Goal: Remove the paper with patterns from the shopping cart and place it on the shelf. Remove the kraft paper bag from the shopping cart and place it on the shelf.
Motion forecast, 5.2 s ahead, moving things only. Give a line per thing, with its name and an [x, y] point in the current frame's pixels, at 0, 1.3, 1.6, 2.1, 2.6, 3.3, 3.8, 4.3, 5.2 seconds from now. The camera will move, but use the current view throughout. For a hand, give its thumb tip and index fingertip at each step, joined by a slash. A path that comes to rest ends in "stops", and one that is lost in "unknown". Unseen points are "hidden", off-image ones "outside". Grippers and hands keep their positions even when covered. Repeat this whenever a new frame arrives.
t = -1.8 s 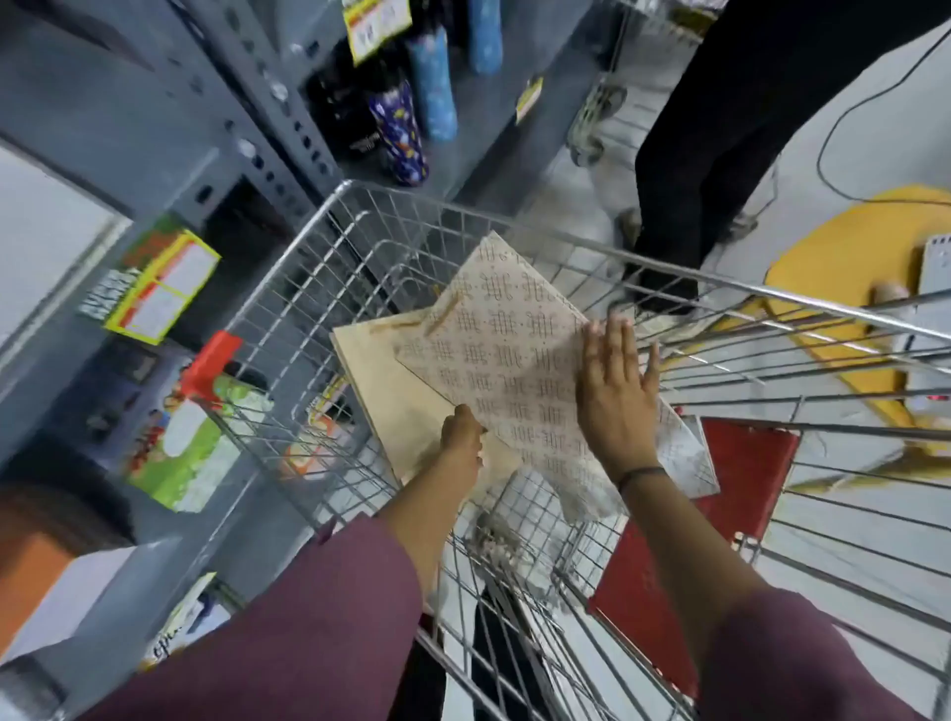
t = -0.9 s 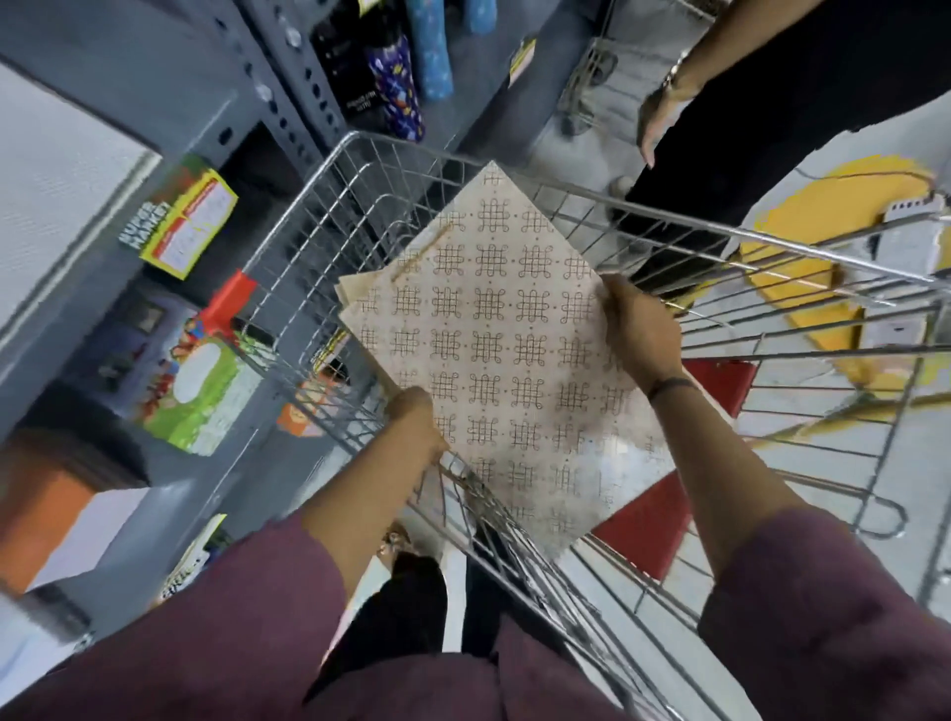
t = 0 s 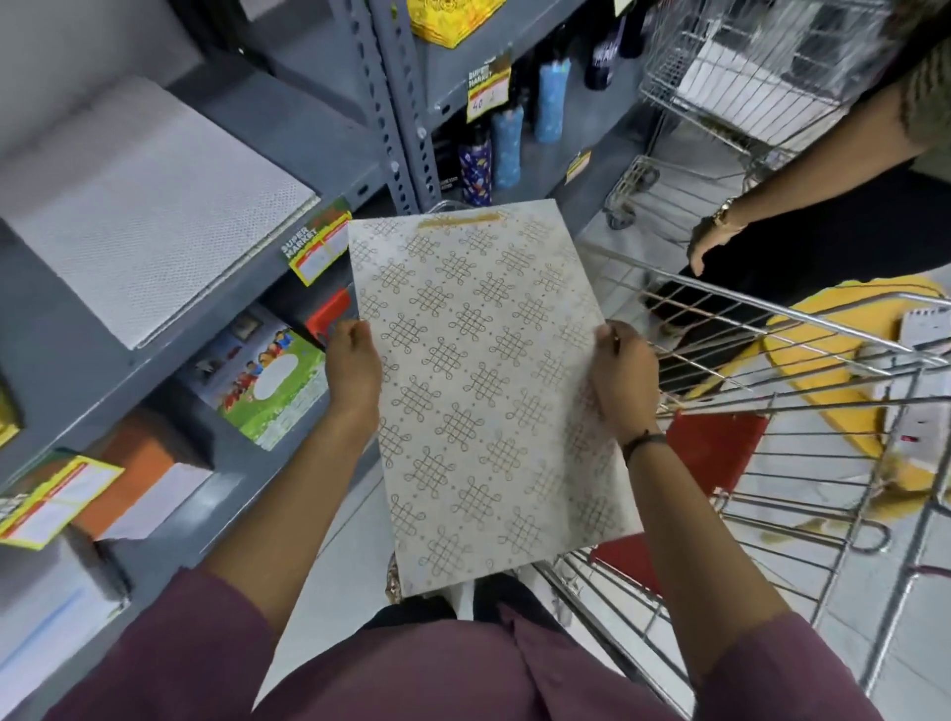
white paper bag with gold knot pattern: [487, 389] [182, 215] [152, 196] stops
brown kraft paper bag: [455, 363] [455, 363] [455, 363] [472, 378] [470, 387] [491, 348] [435, 342] outside outside
left hand: [361, 324]/[379, 333] [30, 224]/[8, 207] [231, 273]/[217, 236] [444, 367]/[434, 369] [440, 376]/[418, 382] [410, 335]/[402, 319] [339, 343]/[345, 325] outside [49, 399]/[41, 359]
right hand: [607, 324]/[597, 329] [225, 127]/[221, 126] [384, 240]/[376, 230] [547, 429]/[556, 433] [536, 400]/[537, 416] [571, 374]/[576, 362] [528, 400]/[530, 372] [109, 398]/[118, 376] [207, 361]/[200, 328]

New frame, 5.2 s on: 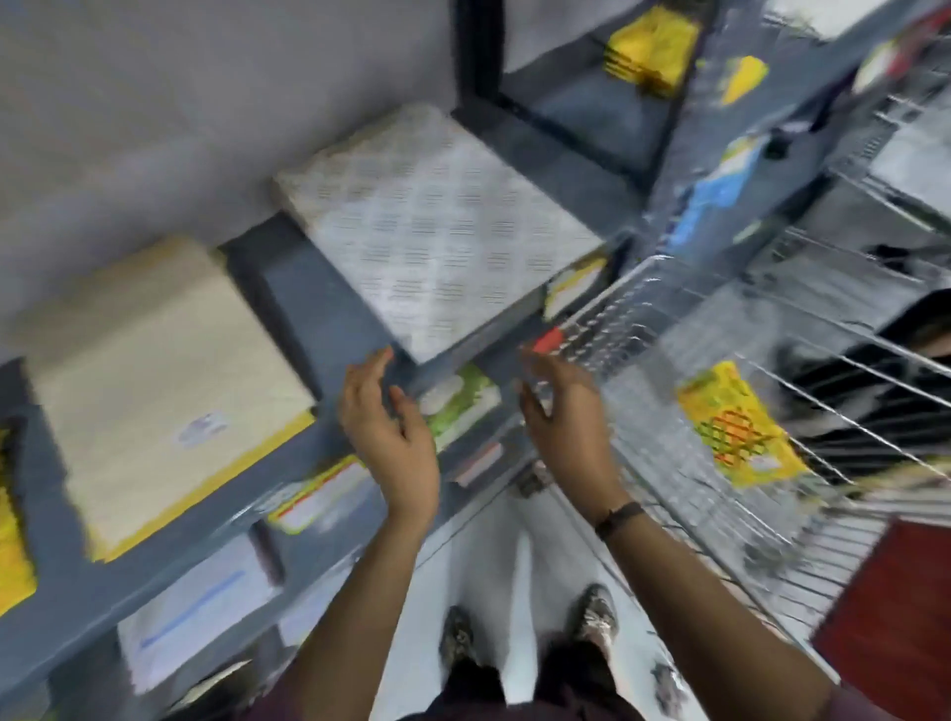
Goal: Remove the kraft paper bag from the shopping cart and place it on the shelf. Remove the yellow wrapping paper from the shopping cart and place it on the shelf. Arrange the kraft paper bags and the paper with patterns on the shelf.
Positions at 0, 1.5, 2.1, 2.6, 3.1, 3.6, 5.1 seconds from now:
yellow wrapping paper with red and green pattern: [739, 427] [745, 412] [561, 412] [4, 517] outside outside outside
left hand: [395, 397]/[389, 359] [693, 397]/[717, 405] [477, 470]/[478, 460] outside outside outside [23, 591]/outside
right hand: [524, 387]/[520, 354] [827, 443]/[803, 436] [616, 433]/[593, 433] [64, 548]/[56, 502] outside/[11, 504] [7, 624]/[22, 518] [110, 505]/[133, 421]

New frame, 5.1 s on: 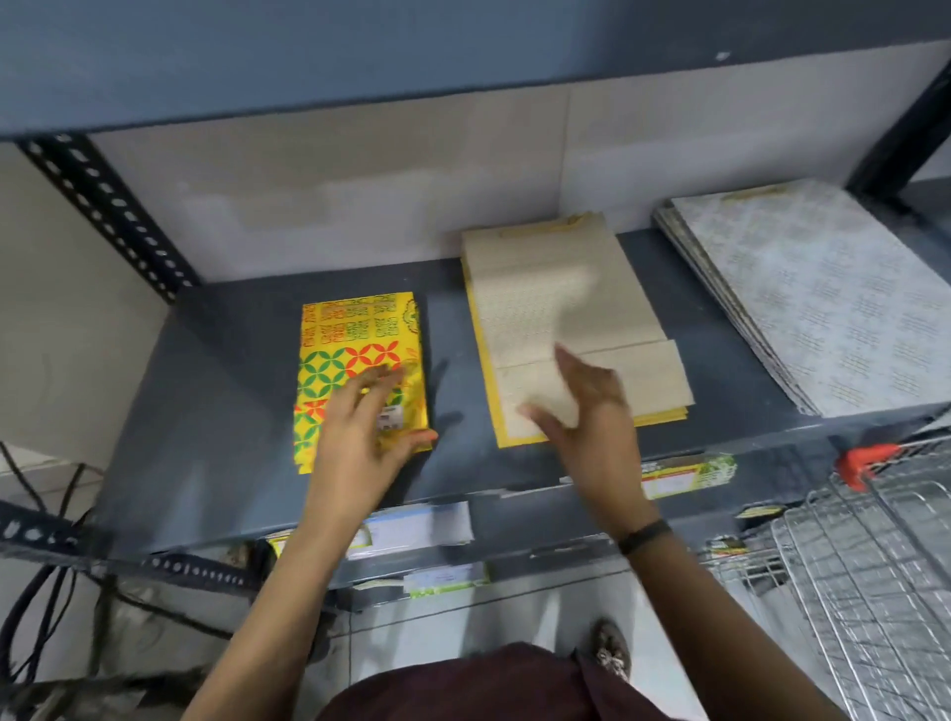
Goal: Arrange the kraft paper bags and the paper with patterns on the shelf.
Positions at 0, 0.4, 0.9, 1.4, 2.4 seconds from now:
brown kraft paper bag: [568, 320] [573, 323] [574, 324] [589, 322] [623, 327]
left hand: [447, 438]/[413, 369] [540, 452]/[489, 360] [525, 451]/[487, 379] [570, 436]/[518, 361] [843, 403]/[797, 358]
right hand: [538, 405]/[577, 347] [643, 427]/[676, 358] [658, 414]/[669, 364] [689, 406]/[700, 353] outside

